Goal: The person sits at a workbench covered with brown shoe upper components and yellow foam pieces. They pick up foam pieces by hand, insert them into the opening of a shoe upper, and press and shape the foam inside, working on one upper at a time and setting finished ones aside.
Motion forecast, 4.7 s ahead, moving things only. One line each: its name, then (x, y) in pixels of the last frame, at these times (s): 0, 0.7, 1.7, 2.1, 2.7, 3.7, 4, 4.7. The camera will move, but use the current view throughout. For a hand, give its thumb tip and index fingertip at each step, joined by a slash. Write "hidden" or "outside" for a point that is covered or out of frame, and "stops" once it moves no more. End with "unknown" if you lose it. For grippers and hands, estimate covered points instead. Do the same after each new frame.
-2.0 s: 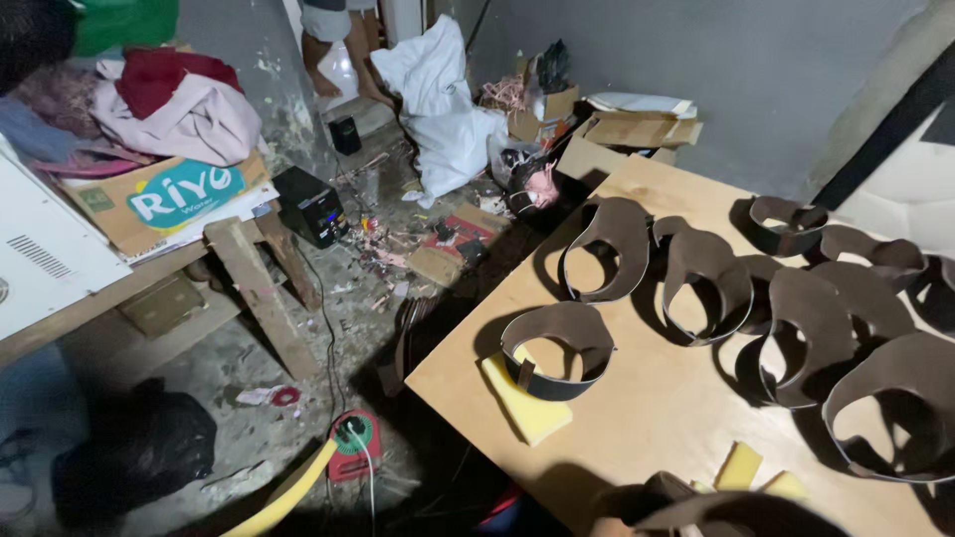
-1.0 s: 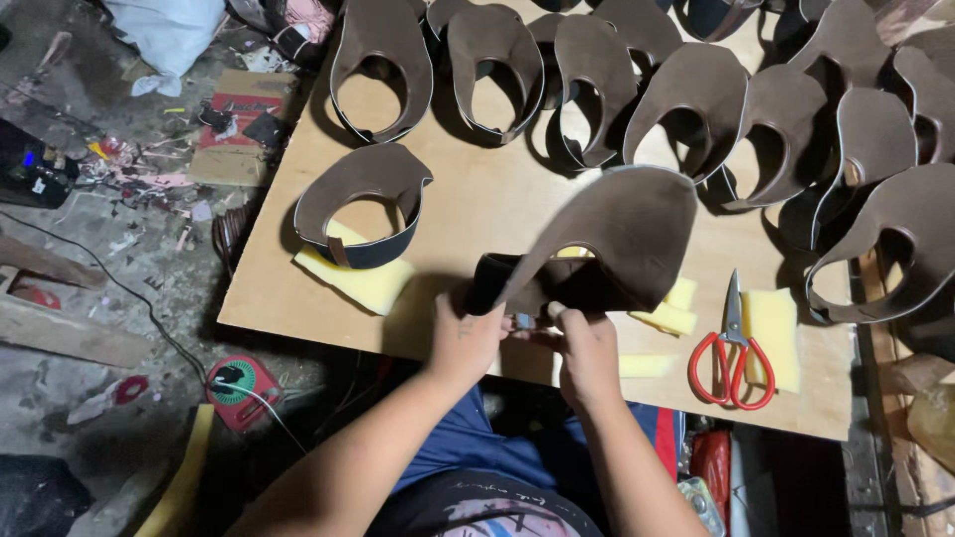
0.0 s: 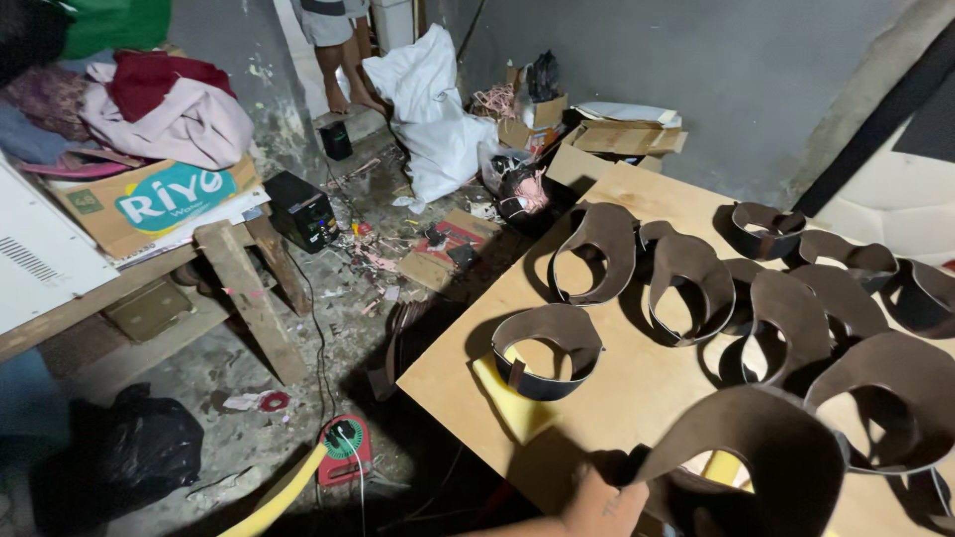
brown and black shoe upper: (742, 459) (735, 519) (654, 485) (671, 450) (690, 499) (687, 479) (686, 484) (694, 487)
left hand: (644, 472)/(637, 476) (654, 526)/(652, 515) outside outside/(644, 515) outside outside outside outside
right hand: (699, 458)/(700, 447) (688, 534)/(681, 530) outside/(680, 515) outside outside outside outside outside

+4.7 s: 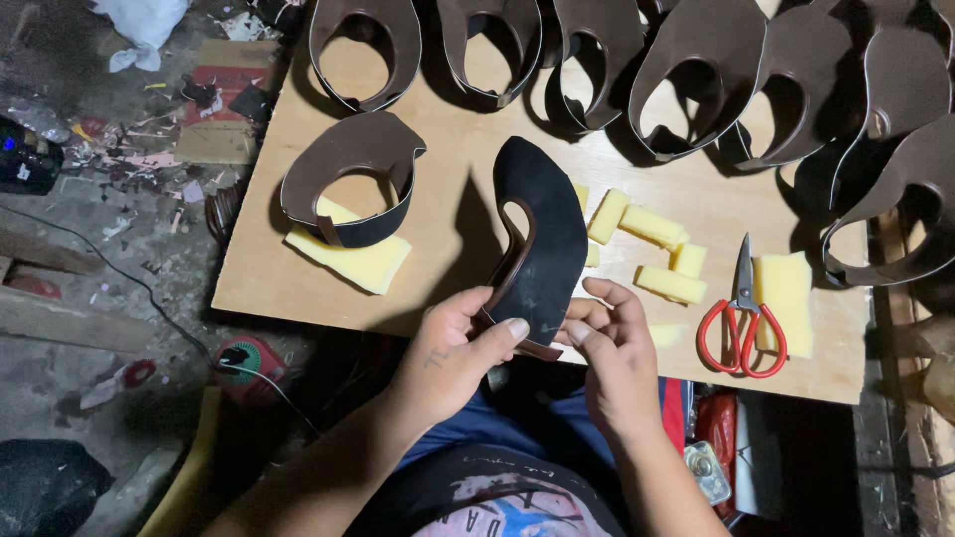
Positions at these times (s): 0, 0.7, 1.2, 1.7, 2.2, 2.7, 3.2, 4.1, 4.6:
brown and black shoe upper: (540, 246) (551, 236) (549, 270) (536, 237) (510, 227) (487, 244) (516, 242) (504, 232) (508, 254)
left hand: (523, 329)/(534, 310) (531, 339)/(536, 321) (537, 332)/(541, 329) (532, 332)/(541, 312) (522, 326)/(524, 308) (527, 340)/(535, 324) (544, 334)/(553, 323) (540, 331)/(550, 314) (531, 325)/(542, 322)
right hand: (577, 328)/(585, 286) (559, 336)/(559, 298) (571, 318)/(564, 299) (566, 336)/(585, 307) (563, 336)/(566, 333) (552, 328)/(547, 323) (578, 330)/(574, 332) (568, 330)/(564, 325) (578, 344)/(575, 345)

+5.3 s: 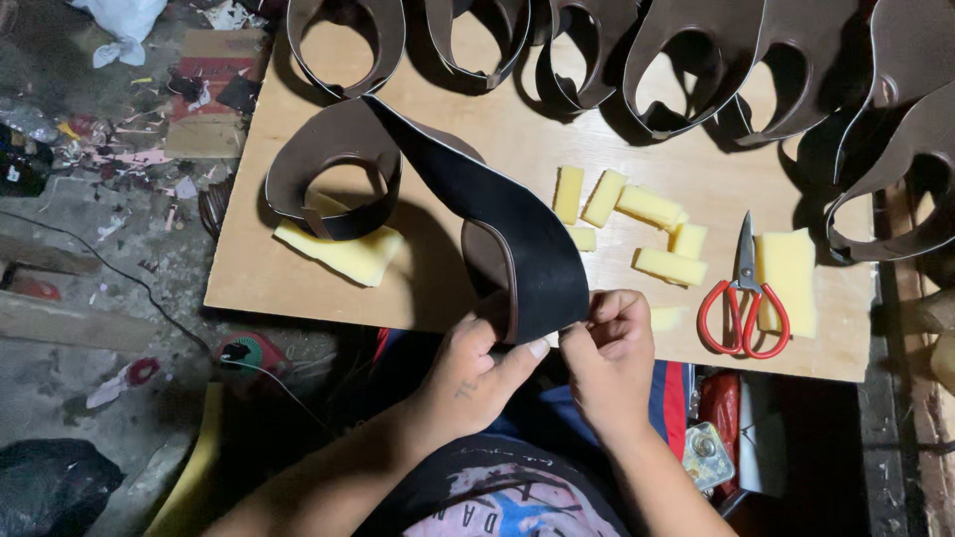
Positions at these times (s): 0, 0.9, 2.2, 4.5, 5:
brown and black shoe upper: (500, 231) (488, 253) (433, 185) (324, 147) (324, 147)
left hand: (538, 341)/(548, 316) (509, 356)/(513, 314) (368, 267)/(376, 248) outside outside
right hand: (568, 324)/(599, 315) (599, 276)/(612, 270) (466, 351)/(460, 307) unknown

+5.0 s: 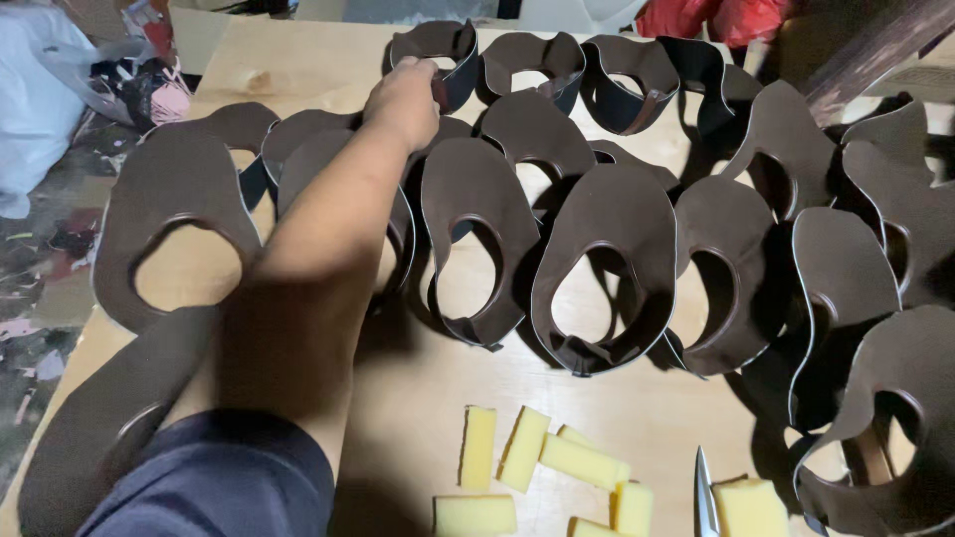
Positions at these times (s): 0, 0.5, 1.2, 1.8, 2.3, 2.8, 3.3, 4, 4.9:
brown and black shoe upper: (437, 63) (430, 35) outside outside (422, 515) (357, 508) outside outside outside
red-handled scissors: (704, 500) (704, 500) (704, 500) (697, 518) (700, 505) outside outside outside (682, 527)
left hand: (431, 107)/(438, 85) (440, 80)/(430, 67) outside outside outside outside outside outside outside

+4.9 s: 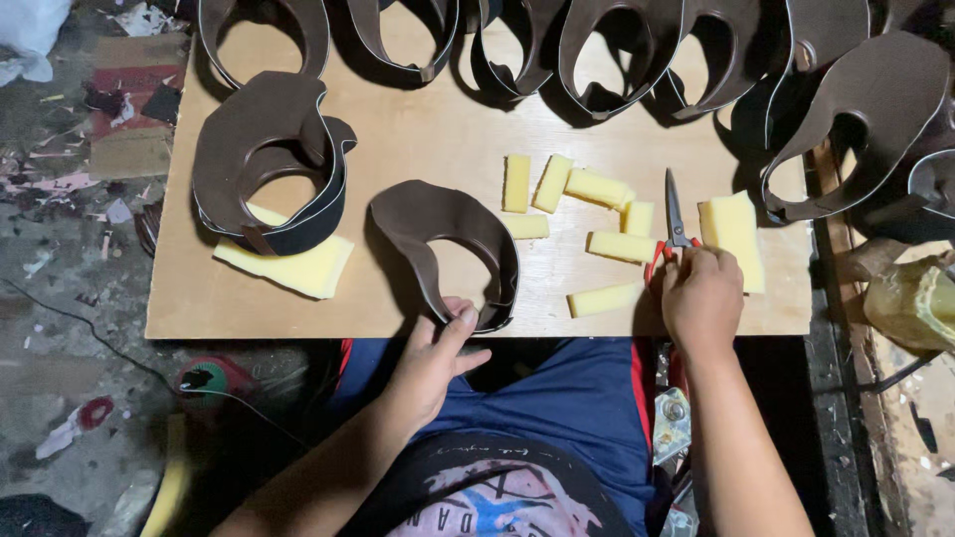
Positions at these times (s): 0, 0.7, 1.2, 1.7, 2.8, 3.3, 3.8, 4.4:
brown and black shoe upper: (446, 254) (441, 261) (444, 279) (437, 277) (426, 295) (423, 295) (432, 299) (433, 298)
yellow foam strip: (600, 189) (582, 218) (557, 294) (549, 301) (499, 254) (500, 252) (505, 270) hidden
left hand: (465, 317)/(463, 301) (477, 333)/(477, 306) (503, 359)/(487, 366) (518, 300)/(512, 260) (496, 270)/(476, 224) (496, 277)/(477, 227) (495, 291)/(500, 250) (502, 284)/(498, 260)
right hand: (671, 264)/(681, 256) (590, 226)/(586, 231) (568, 299)/(560, 289) (528, 311)/(551, 284) (517, 271)/(518, 265) (507, 266)/(543, 240) (512, 282)/(530, 256) (511, 274)/(526, 255)

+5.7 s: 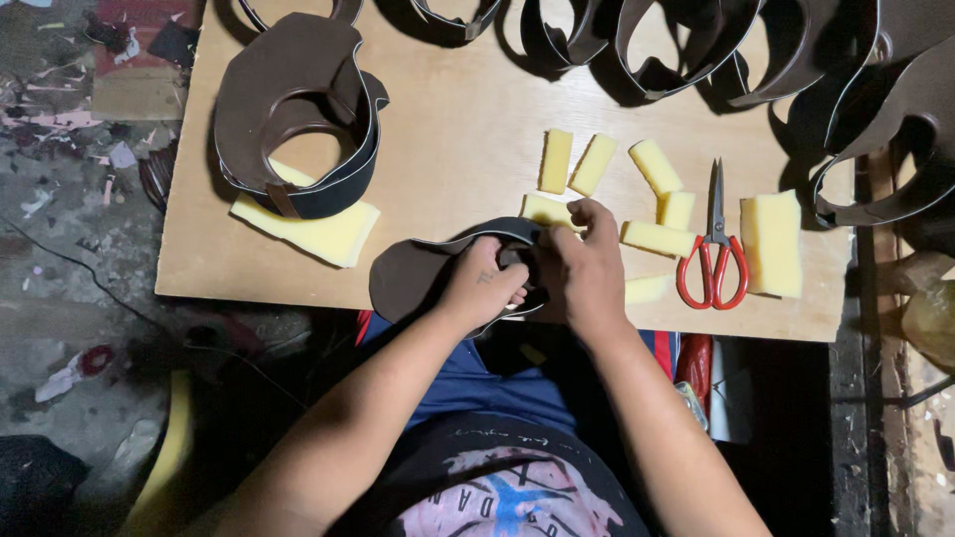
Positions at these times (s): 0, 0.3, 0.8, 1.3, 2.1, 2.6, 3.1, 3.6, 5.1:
brown and black shoe upper: (455, 274) (457, 274) (457, 272) (464, 276) (470, 296) (473, 296) (472, 299) (466, 302) (506, 328)
left hand: (526, 267)/(523, 244) (527, 270)/(529, 234) (531, 272)/(533, 227) (542, 273)/(552, 250) (512, 260)/(529, 250) (529, 261)/(546, 258) (532, 273)/(543, 254) (523, 287)/(540, 268) (511, 251)/(516, 240)
right hand: (547, 255)/(554, 235) (548, 257)/(546, 237) (548, 253)/(552, 233) (551, 260)/(577, 246) (548, 276)/(556, 261) (546, 281)/(538, 265) (524, 288)/(538, 259) (523, 289)/(533, 258) (563, 264)/(574, 231)

